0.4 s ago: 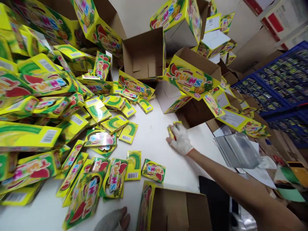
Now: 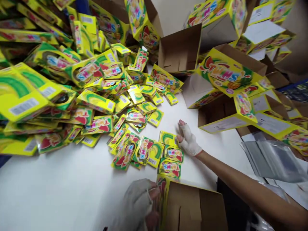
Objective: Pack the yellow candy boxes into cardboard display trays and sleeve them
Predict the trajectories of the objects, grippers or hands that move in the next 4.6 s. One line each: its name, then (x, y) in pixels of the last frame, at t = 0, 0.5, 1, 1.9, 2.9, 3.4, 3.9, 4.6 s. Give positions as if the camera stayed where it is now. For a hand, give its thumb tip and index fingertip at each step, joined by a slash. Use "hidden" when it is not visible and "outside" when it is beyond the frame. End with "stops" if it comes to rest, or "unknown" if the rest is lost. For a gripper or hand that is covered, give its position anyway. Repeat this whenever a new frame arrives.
yellow candy box: hidden hidden (138, 196) outside outside outside stops
yellow candy box: hidden hidden (137, 171) hidden outside (151, 220) hidden hidden
yellow candy box: hidden hidden (146, 153) (148, 171) stops
left hand: (151, 211)/(156, 188) (163, 227)/(167, 201) (122, 209)/(126, 198) outside outside outside outside outside
right hand: (176, 134)/(177, 118) (139, 141)/(138, 124) (151, 178)/(150, 156) outside outside (150, 213)/(148, 206) outside outside

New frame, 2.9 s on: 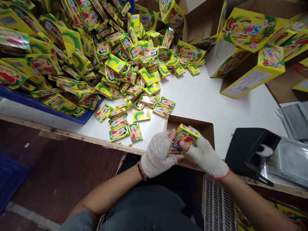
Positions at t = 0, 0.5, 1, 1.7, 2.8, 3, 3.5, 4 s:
yellow candy box: (185, 136) (172, 148) stops
yellow candy box: (177, 146) (168, 135) hidden hidden (172, 136) stops
yellow candy box: (135, 132) (141, 132) (177, 125) (181, 131) (172, 126) (173, 125) (175, 124) (175, 124)
yellow candy box: (118, 133) (118, 133) (118, 133) (118, 133) (125, 132) (157, 131) (201, 142) (191, 152)
yellow candy box: (118, 122) (118, 122) (118, 122) (118, 122) (118, 122) (118, 122) (118, 122) (125, 121)
left hand: (176, 151)/(172, 128) (146, 140)/(139, 120) (176, 138)/(173, 111) (173, 129)/(176, 121) (125, 138)/(121, 128) (145, 137)/(148, 123) (128, 125)/(124, 120) (122, 126)/(117, 121)
right hand: (181, 139)/(177, 131) (168, 133)/(167, 131) (181, 126)/(176, 121) (191, 129)/(185, 128) (175, 128)/(171, 125) (165, 125)/(154, 121) (198, 136)/(190, 137) (190, 155)/(188, 149)

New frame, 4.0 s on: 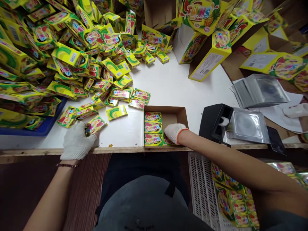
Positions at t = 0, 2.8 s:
yellow candy box: (86, 114) (129, 141)
left hand: (96, 131)/(89, 126) (131, 148)/(125, 149)

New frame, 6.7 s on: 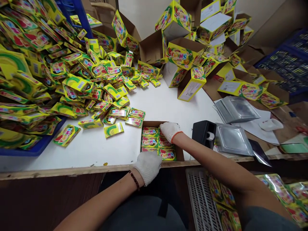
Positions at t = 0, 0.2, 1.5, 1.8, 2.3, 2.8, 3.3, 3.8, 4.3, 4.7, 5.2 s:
yellow candy box: (154, 135) (162, 132) (163, 135) (163, 135) hidden hidden hidden hidden hidden hidden hidden
yellow candy box: (114, 130) (114, 130) (148, 156) stops
yellow candy box: (90, 123) (90, 123) (93, 126) (118, 134) (150, 135) (147, 145) stops
yellow candy box: (67, 135) (67, 135) (67, 135) (67, 135) (67, 135) (76, 137) (144, 130) (145, 133) stops
yellow candy box: hidden hidden hidden hidden hidden hidden hidden (100, 111) (108, 128) (153, 133) (172, 152)
yellow candy box: hidden hidden hidden hidden hidden hidden hidden hidden hidden (95, 142) (104, 138)
left hand: (159, 164)/(157, 163) (157, 164)/(155, 165) (98, 128)/(96, 126) (115, 136)/(114, 136) (145, 145)/(150, 139) (81, 141)/(73, 135) (136, 142)/(136, 126) (106, 117)/(99, 110) (104, 129)/(102, 127) (151, 138)/(146, 133) (112, 138)/(109, 128)

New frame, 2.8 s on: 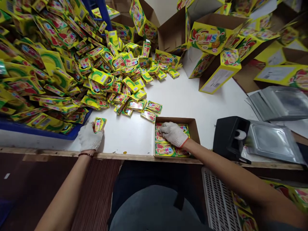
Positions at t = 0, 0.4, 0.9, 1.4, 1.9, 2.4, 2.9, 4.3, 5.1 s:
yellow candy box: (100, 125) (162, 122) (161, 125) (164, 125) (164, 125) (164, 125) (164, 125) (164, 125) hidden
yellow candy box: hidden hidden (119, 102) (127, 118) (172, 124) (190, 146) (183, 150) stops
yellow candy box: hidden hidden hidden hidden (117, 130) (124, 127) (121, 127) hidden (183, 136)
yellow candy box: (137, 105) (137, 105) (137, 105) (137, 105) (137, 105) (137, 105) (137, 105) (139, 103) (169, 123)
left hand: (104, 129)/(97, 124) (153, 133)/(155, 117) (124, 108)/(118, 102) (124, 119)/(121, 118) (169, 130)/(164, 125) (130, 128)/(127, 118) (121, 134)/(116, 124) (137, 109)/(136, 104) (164, 129)/(164, 118)
right hand: (160, 134)/(160, 135) (167, 122)/(165, 117) (168, 128)/(166, 125) (173, 129)/(163, 126) (176, 126)/(174, 115) (188, 143)/(184, 143) (184, 149)/(183, 146) unknown

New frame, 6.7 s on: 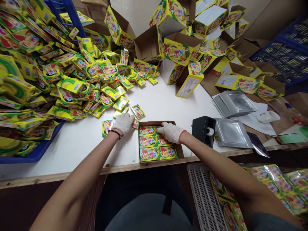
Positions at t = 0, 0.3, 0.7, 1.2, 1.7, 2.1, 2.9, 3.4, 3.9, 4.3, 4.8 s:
yellow candy box: (107, 128) (107, 128) (107, 128) (113, 127) (150, 138) (145, 142) stops
yellow candy box: (133, 123) (124, 125) (154, 140) (148, 155) stops
yellow candy box: (120, 112) (120, 112) (120, 112) (120, 112) (120, 112) (122, 114) (144, 130) stops
yellow candy box: (121, 103) (121, 103) (121, 103) (121, 103) (121, 103) (121, 103) (121, 103) (121, 107) (138, 123) (169, 138) (167, 150)
left hand: (133, 127)/(133, 121) (130, 131)/(122, 124) (132, 129)/(127, 124) (119, 133)/(105, 122) (129, 127)/(123, 117) (122, 118)/(119, 115) (128, 117)/(128, 114) (125, 114)/(119, 109) (141, 133)/(130, 121) (152, 147)/(166, 144) (140, 126)/(138, 116)
right hand: (166, 137)/(157, 133) (158, 134)/(153, 131) (155, 143)/(148, 136) (145, 150)/(145, 150) (151, 137)/(145, 133) (143, 141)/(144, 140) (145, 129)/(143, 130) (151, 132)/(149, 129) (148, 134)/(151, 120) (164, 123)/(157, 128) (170, 147)/(164, 146)

